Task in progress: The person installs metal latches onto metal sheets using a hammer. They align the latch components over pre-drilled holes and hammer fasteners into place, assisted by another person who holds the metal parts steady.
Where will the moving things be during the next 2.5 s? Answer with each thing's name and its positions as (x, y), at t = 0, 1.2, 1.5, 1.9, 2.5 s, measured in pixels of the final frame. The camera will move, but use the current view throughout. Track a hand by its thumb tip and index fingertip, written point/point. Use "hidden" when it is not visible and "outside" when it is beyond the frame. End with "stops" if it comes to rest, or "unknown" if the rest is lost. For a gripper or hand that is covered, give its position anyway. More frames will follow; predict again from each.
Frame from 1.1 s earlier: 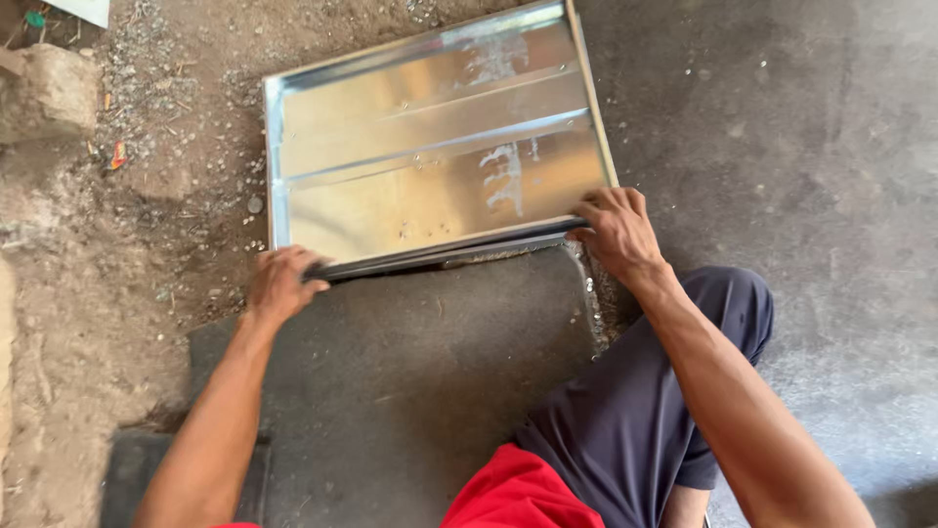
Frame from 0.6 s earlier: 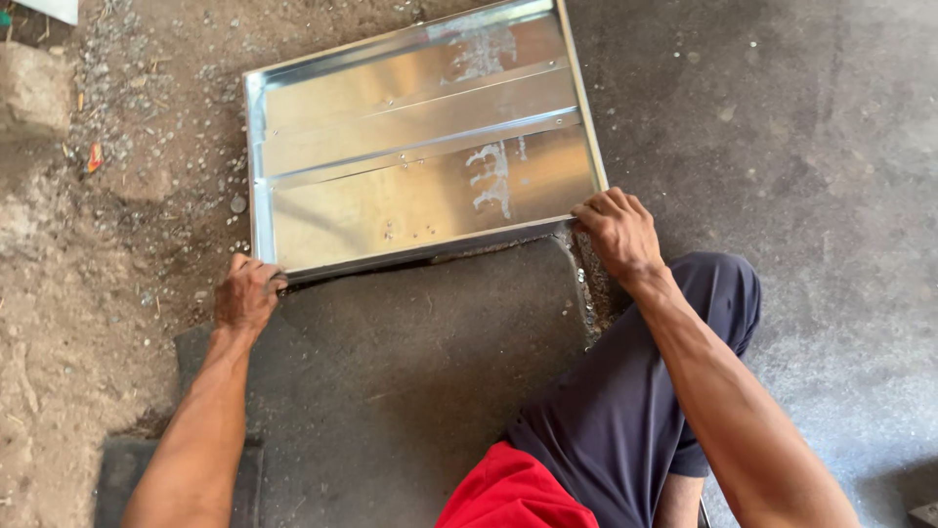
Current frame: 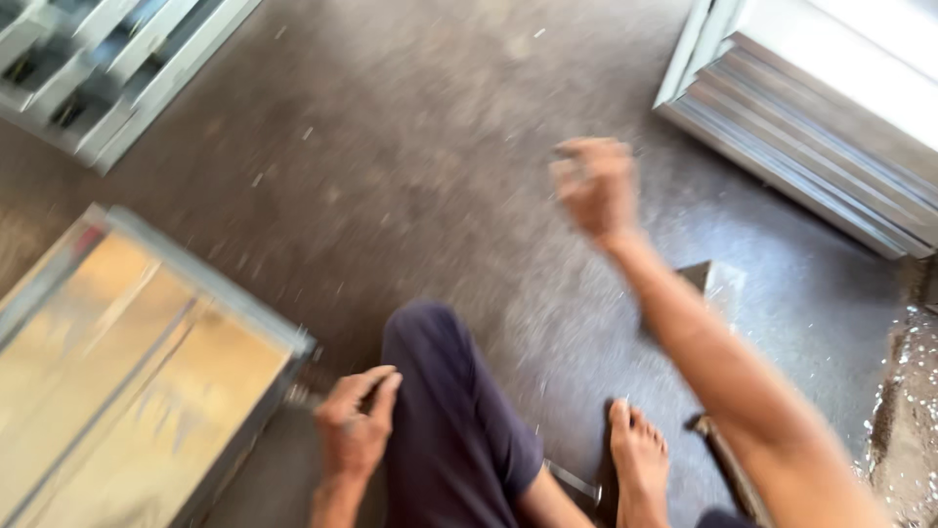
galvanized sheet metal tray: hidden outside outside outside (816, 297)
left hand: (390, 379)/(385, 368) (680, 359)/(664, 324) outside outside (741, 258)/(737, 268)
right hand: (566, 165)/(565, 154) outside outside outside (755, 372)/(794, 337)

